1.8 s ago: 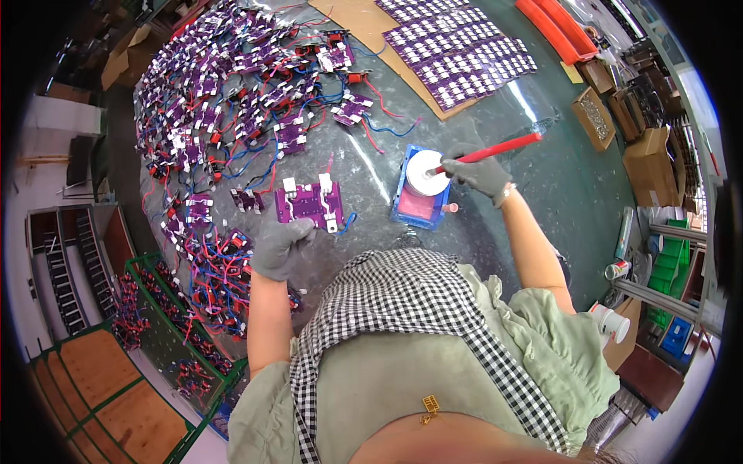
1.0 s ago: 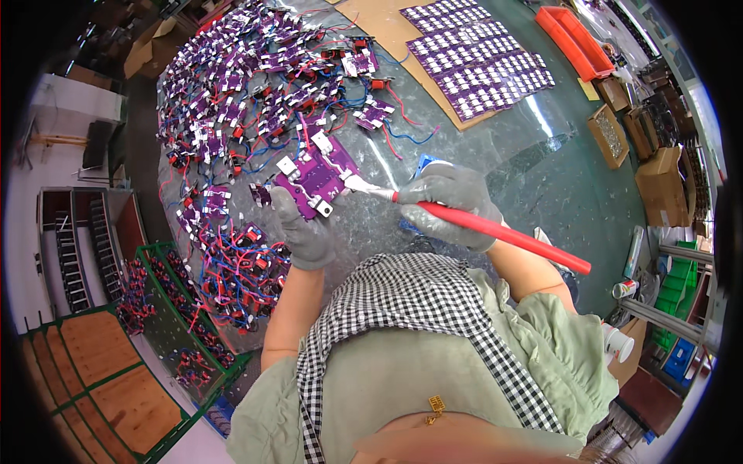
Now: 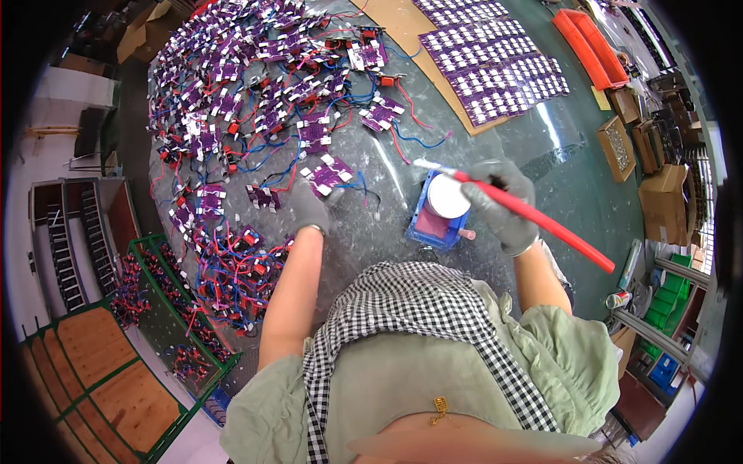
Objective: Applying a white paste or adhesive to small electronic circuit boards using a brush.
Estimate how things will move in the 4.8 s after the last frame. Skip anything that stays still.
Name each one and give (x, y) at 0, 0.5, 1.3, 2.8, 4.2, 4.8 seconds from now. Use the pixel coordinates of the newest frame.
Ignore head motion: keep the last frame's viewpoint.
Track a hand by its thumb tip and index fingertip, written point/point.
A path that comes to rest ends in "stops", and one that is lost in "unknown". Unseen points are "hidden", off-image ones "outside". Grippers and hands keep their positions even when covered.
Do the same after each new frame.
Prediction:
red-handled brush: (517, 208) (492, 165) (511, 172) (478, 244) (495, 266) (495, 283)
purple circuit board with wires: (327, 175) (323, 129) stops
purple circuit board with wires: hidden hidden hidden (330, 314) (342, 277) (344, 255)
left hand: (301, 174)/(310, 164) (339, 145)/(327, 153) (311, 242)/(282, 234) (287, 261)/(323, 260) (321, 272)/(305, 214) (325, 250)/(313, 207)
right hand: (468, 188)/(471, 177) (461, 181)/(468, 199) (484, 164)/(476, 174) (411, 262)/(405, 250) (432, 256)/(426, 246) (429, 278)/(424, 271)

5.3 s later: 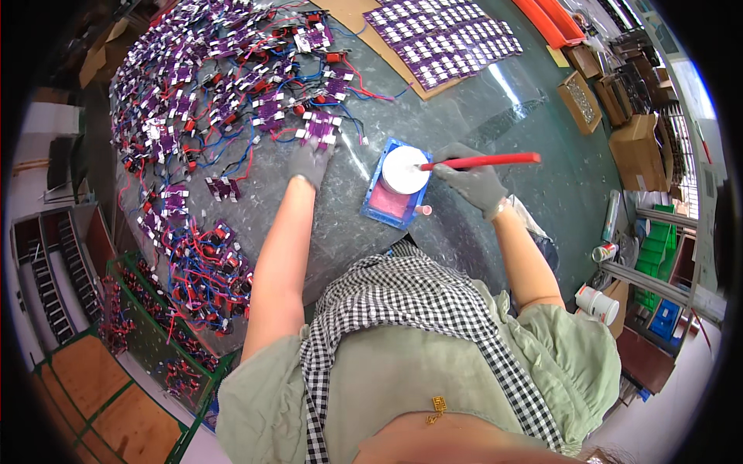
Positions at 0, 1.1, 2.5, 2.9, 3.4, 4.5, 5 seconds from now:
red-handled brush: (478, 161) (460, 175) (453, 164) (426, 188) (464, 157) (443, 223) (426, 239)
purple circuit board with wires: (319, 125) (338, 124) stops
purple circuit board with wires: hidden (233, 282) (238, 276) (308, 278) (301, 278) (284, 219) (270, 209)
left hand: (317, 141)/(316, 133) (253, 282)/(229, 283) (233, 271)/(230, 257) (294, 254)/(295, 238) (280, 256)/(286, 241) (288, 221)/(268, 210) (275, 215)/(254, 201)
right hand: (441, 164)/(437, 160) (434, 165)/(429, 154) (418, 166)/(415, 152) (358, 229)/(347, 219) (402, 188)/(397, 180) (383, 219)/(388, 205) (365, 242)/(369, 231)

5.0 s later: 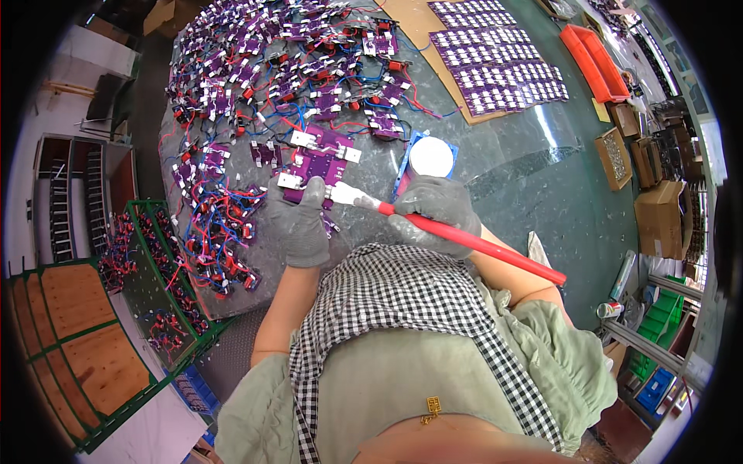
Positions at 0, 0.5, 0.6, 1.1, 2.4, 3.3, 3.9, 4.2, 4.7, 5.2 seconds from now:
red-handled brush: (448, 232) (507, 183) (511, 178) (464, 194) (485, 161) (480, 181) (492, 214) (475, 227) (521, 194) (475, 185)
purple circuit board with wires: (317, 166) (259, 123) (263, 118) (277, 118) stops
purple circuit board with wires: (329, 225) (329, 225) (329, 225) (329, 225) (356, 243) (315, 192) (345, 192) (332, 182) (339, 157) (361, 139)
left hand: (314, 181)/(297, 165) (263, 134)/(250, 134) (263, 130)/(255, 130) (288, 200)/(279, 201) (352, 243)/(362, 218) (307, 207)/(300, 184) (336, 212)/(315, 183) (327, 205)/(308, 177) (342, 169)/(329, 158) (310, 198)/(306, 175)
right hand: (391, 224)/(399, 212) (477, 165)/(476, 156) (478, 165)/(476, 153) (450, 194)/(444, 174) (416, 186)/(422, 176) (450, 167)/(446, 157) (439, 200)/(445, 192) (417, 221)/(426, 209) (490, 174)/(488, 165) (456, 171)/(447, 159)

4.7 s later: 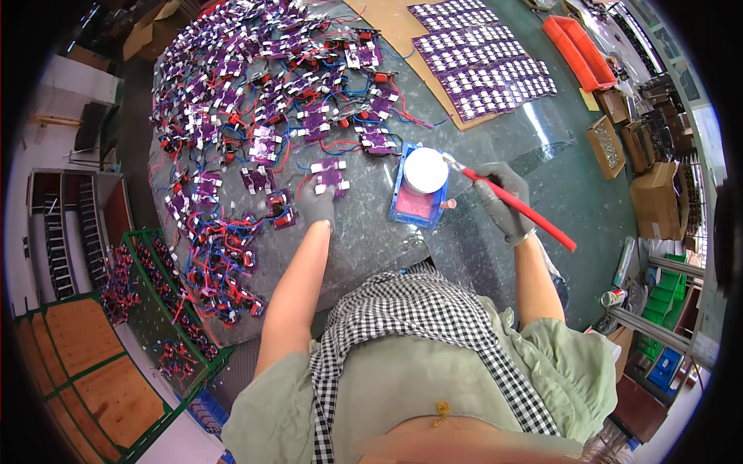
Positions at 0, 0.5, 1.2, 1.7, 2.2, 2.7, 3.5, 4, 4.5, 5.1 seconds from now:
red-handled brush: (512, 201) (466, 193) (458, 193) (473, 210) (465, 167) (476, 220) (464, 253) (474, 176) (471, 187) (430, 195)
purple circuit board with wires: (330, 177) (351, 161) stops
purple circuit board with wires: (281, 208) (283, 200) (320, 258) (322, 269) (301, 224) (301, 221) (293, 213) (332, 190) (336, 173) (336, 173)
left hand: (333, 187)/(319, 176) (304, 219)/(298, 196) (286, 225)/(317, 230) (291, 234)/(325, 242) (262, 222)/(293, 208) (283, 243)/(282, 195) (271, 243)/(272, 195) (310, 190)/(320, 186) (301, 238)/(288, 234) (266, 317)/(251, 296)
right hand: (480, 183)/(477, 175) (446, 181)/(436, 169) (414, 204)/(410, 187) (427, 238)/(424, 226) (438, 162)/(432, 156) (426, 206)/(430, 201) (405, 249)/(405, 241) (448, 167)/(442, 156) (440, 163)/(434, 147) (397, 181)/(388, 163)

